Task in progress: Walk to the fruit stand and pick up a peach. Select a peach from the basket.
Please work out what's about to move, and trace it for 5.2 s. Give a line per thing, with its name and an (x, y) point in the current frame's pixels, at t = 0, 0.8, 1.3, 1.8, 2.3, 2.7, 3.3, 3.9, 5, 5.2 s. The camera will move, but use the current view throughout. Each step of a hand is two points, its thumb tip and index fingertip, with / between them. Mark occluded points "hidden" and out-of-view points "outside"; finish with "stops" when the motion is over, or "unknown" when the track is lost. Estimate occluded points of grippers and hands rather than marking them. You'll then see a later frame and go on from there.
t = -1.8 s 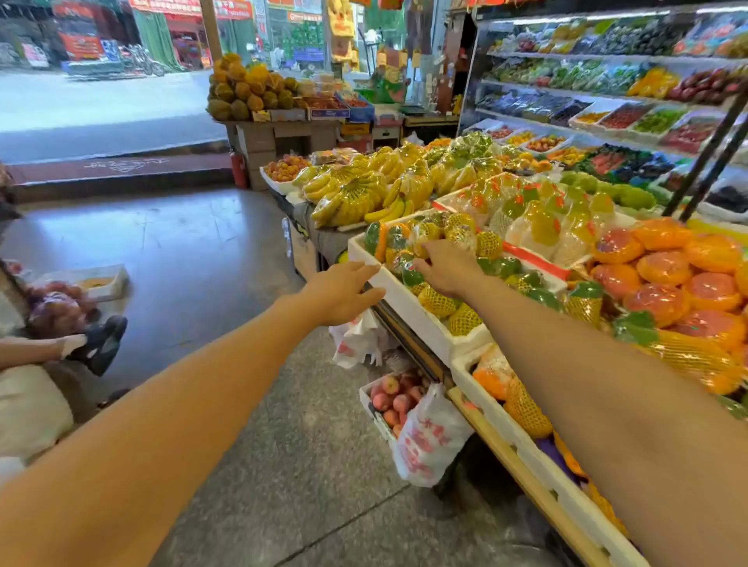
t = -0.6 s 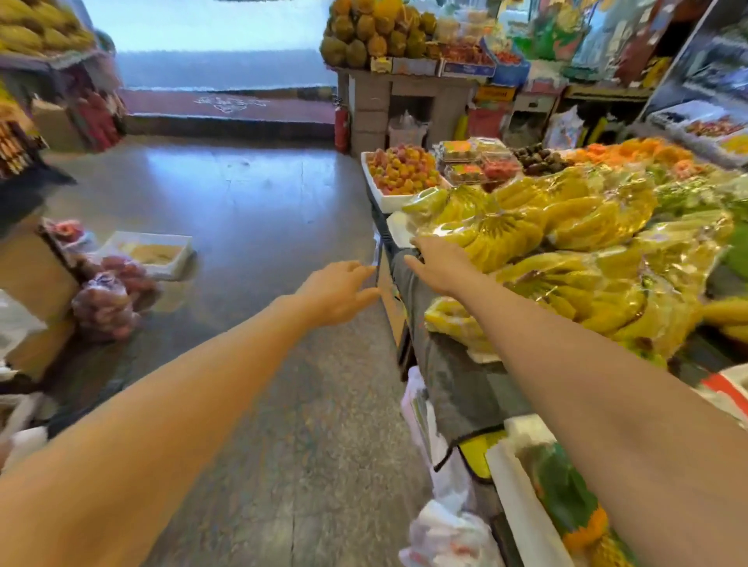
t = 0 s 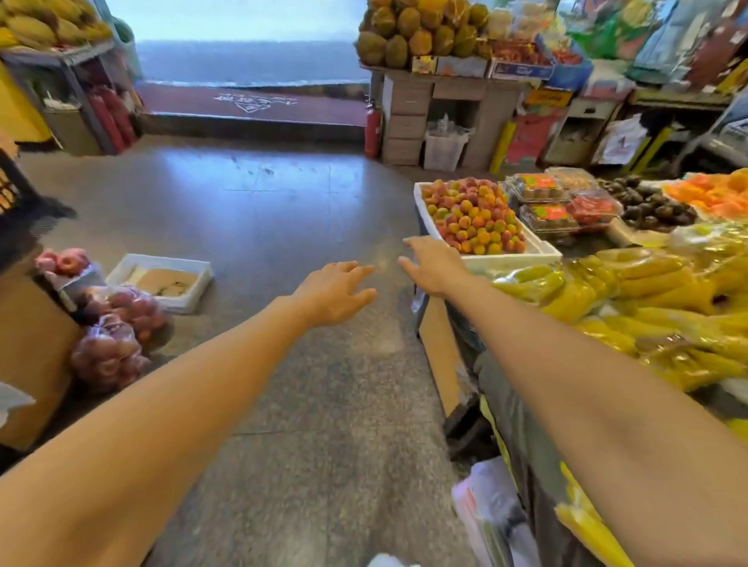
left hand: (376, 288)/(372, 261) (222, 146)/(218, 136) (126, 110)/(122, 104) (17, 104)/(2, 98) outside outside outside outside outside outside
right hand: (399, 257)/(407, 240) (238, 135)/(243, 129) (140, 101)/(145, 98) (26, 94)/(26, 92) outside outside outside outside outside outside

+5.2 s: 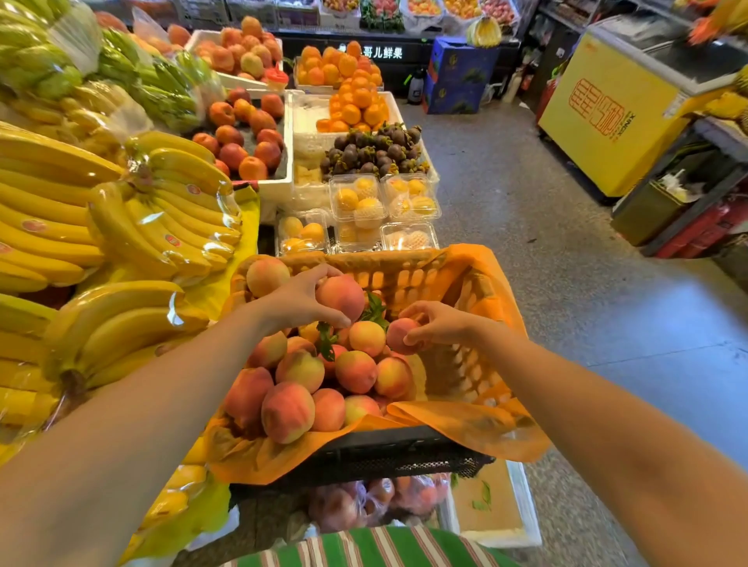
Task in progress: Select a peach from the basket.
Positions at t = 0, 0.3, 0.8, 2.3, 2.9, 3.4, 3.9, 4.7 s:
large pink-red peach: (340, 297) (347, 302) (378, 289) hidden (388, 294) (433, 329) (451, 373) hidden
small dark red peach: (404, 336) (405, 334) (421, 300) (441, 383) (430, 393) stops
left hand: (354, 321)/(347, 277) (360, 329)/(355, 283) (388, 311)/(392, 270) unknown
right hand: (403, 339)/(399, 319) (401, 337)/(400, 316) (412, 297)/(405, 286) (453, 396)/(441, 385) (409, 288)/(392, 268) (430, 340)/(418, 314) (453, 375)/(439, 362) (390, 385)/(389, 353)

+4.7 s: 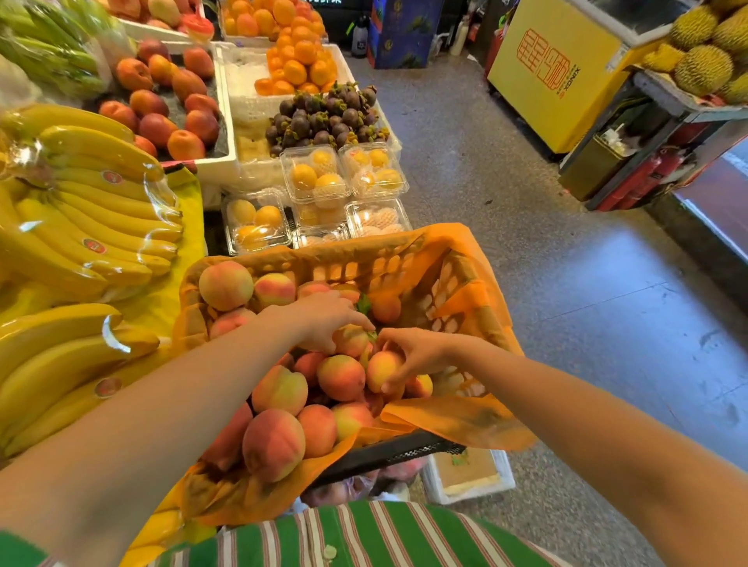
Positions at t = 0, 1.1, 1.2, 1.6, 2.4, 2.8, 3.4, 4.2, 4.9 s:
small yellowish peach with leaves: (351, 340) (389, 272) (391, 273) (393, 278) (380, 306) (416, 346) (443, 363) stops
orange-red and yellow peach: (386, 371) (445, 290) (448, 289) (437, 325) (441, 393) stops
red peach with yellow patch: (341, 378) (341, 378) (341, 378) (341, 378) (341, 378) (341, 378) (362, 363) (423, 333) (426, 375)
left hand: (338, 345)/(378, 323) (390, 253)/(404, 268) (388, 256)/(407, 277) (400, 255)/(396, 271) (381, 283)/(379, 299) (379, 351)/(369, 339) (367, 371)/(371, 341) (379, 319)/(371, 319) (336, 330)/(343, 311)
right hand: (380, 388)/(373, 350) (461, 277)/(423, 283) (464, 274)/(426, 280) (436, 319)/(424, 309) (407, 311)/(399, 309) (415, 361)/(404, 330) (420, 355)/(405, 337) (408, 313)/(419, 337) (442, 397)/(415, 376)

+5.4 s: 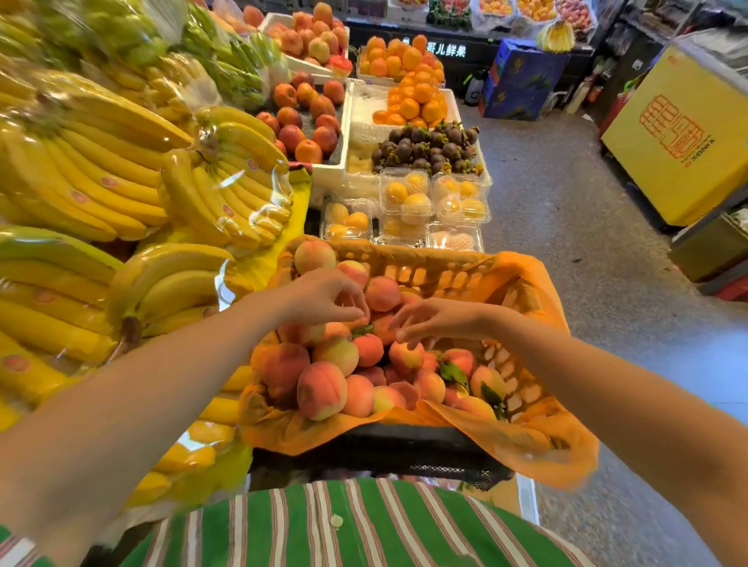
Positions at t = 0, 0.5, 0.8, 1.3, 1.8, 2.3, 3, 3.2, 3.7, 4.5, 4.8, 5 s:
small red and yellow peach: (407, 355) (403, 351) (407, 350) (447, 324) (467, 321) (478, 341) hidden hidden hidden hidden hidden hidden
pink and pale yellow peach: (382, 293) (382, 293) (382, 293) (382, 293) (382, 293) (382, 293) (385, 296) (386, 297) (387, 286) (430, 278) (428, 283) (427, 288)
rosy red and yellow peach: (408, 300) (408, 300) (408, 300) (408, 300) (408, 300) (408, 300) (408, 300) (408, 300) (409, 302) (460, 314) (467, 319) (474, 330)
left hand: (364, 315)/(364, 314) (364, 335)/(368, 323) (378, 315)/(388, 306) (445, 326)/(449, 306) (486, 324)/(472, 316) (482, 343)/(470, 324) (397, 306)/(408, 294) (378, 301)/(396, 285) (392, 298)/(400, 265) (447, 260)/(446, 274) (434, 271)/(436, 276) (439, 273)/(435, 282)
right hand: (426, 325)/(418, 309) (397, 364)/(406, 331) (399, 360)/(408, 336) (451, 294)/(434, 330) (529, 293)/(529, 297) (510, 328)/(529, 297) (431, 347)/(425, 334) (419, 340)/(420, 323) (389, 300)/(419, 295) (467, 292)/(447, 317) (470, 321)/(465, 305) (469, 346)/(470, 311)

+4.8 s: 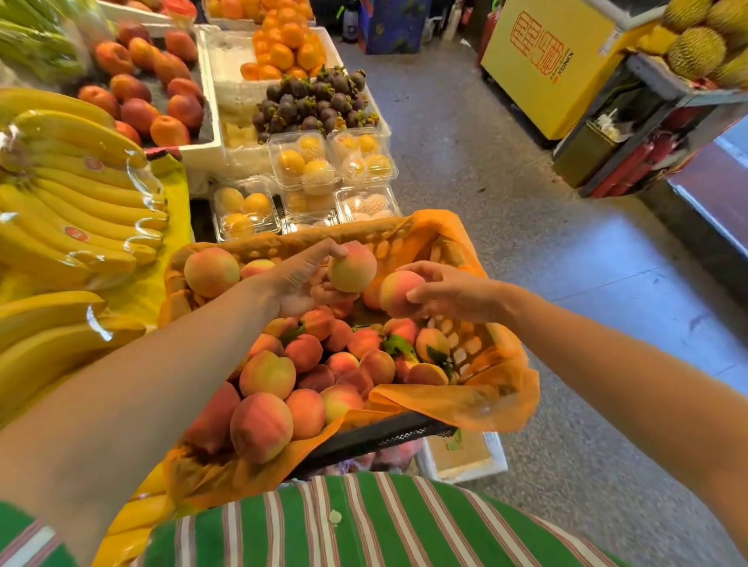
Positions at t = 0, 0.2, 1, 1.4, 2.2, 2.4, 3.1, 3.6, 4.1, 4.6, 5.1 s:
pink and pale yellow peach: (352, 267) (351, 271) (371, 294) (390, 286) (377, 296) stops
rosy red and yellow peach: (401, 293) (410, 301) (416, 304) stops
large red peach with yellow-green patch: (261, 427) (261, 427) (261, 427) (261, 427) (261, 427) (261, 427) (262, 421) (190, 343) (228, 318) (357, 287) (365, 269)
yellow-green peach with pink blush: (268, 374) (268, 374) (268, 374) (268, 374) (268, 374) (268, 374) (268, 374) (261, 379) (319, 342) (416, 298) (428, 318)
left hand: (354, 256)/(358, 256) (360, 256)/(359, 262) (378, 275)/(365, 280) (398, 263)/(374, 275) (369, 292)/(369, 295) (339, 316)/(333, 321) (265, 473)/(274, 388) (194, 368)/(217, 330) (256, 354)/(241, 297) (378, 309)/(367, 269) (384, 287)/(380, 258)
right hand: (404, 297)/(395, 278) (409, 320)/(401, 282) (413, 295)/(399, 287) (443, 300)/(443, 261) (404, 279)/(400, 262) (348, 315)/(339, 312) (299, 383)/(288, 360) (253, 398)/(258, 344) (320, 371)/(318, 313) (421, 302)/(402, 281) (429, 346)/(409, 307)

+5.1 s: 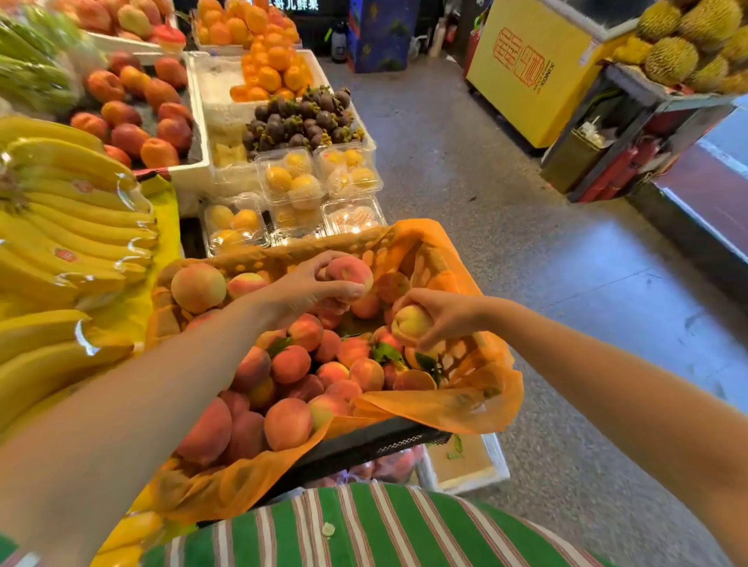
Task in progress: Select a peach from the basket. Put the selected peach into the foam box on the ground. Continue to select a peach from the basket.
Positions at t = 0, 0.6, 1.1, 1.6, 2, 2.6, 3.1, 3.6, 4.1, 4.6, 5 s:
large red peach with yellow-green patch: (347, 277) (344, 290) (402, 317) (596, 391) (630, 443) (514, 464) (459, 466) (464, 467) (464, 476) stops
yellow-green peach with pink blush: (411, 324) (433, 355) stops
left hand: (365, 294)/(361, 266) (354, 306)/(359, 282) (410, 320)/(399, 326) (516, 409)/(502, 360) (591, 453)/(569, 420) (483, 476)/(480, 465) (435, 476)/(434, 461) (446, 474)/(443, 466) (532, 464)/(531, 460) (559, 446)/(554, 418) (420, 464)/(411, 423)
right hand: (414, 351)/(394, 314) (431, 353)/(417, 338) (385, 342)/(390, 296) (569, 413)/(586, 368) (615, 465)/(616, 423) (507, 475)/(513, 453) (453, 474)/(459, 459) (463, 468)/(465, 462) (549, 468)/(540, 461) (580, 416)/(566, 402) (461, 422)/(456, 416)

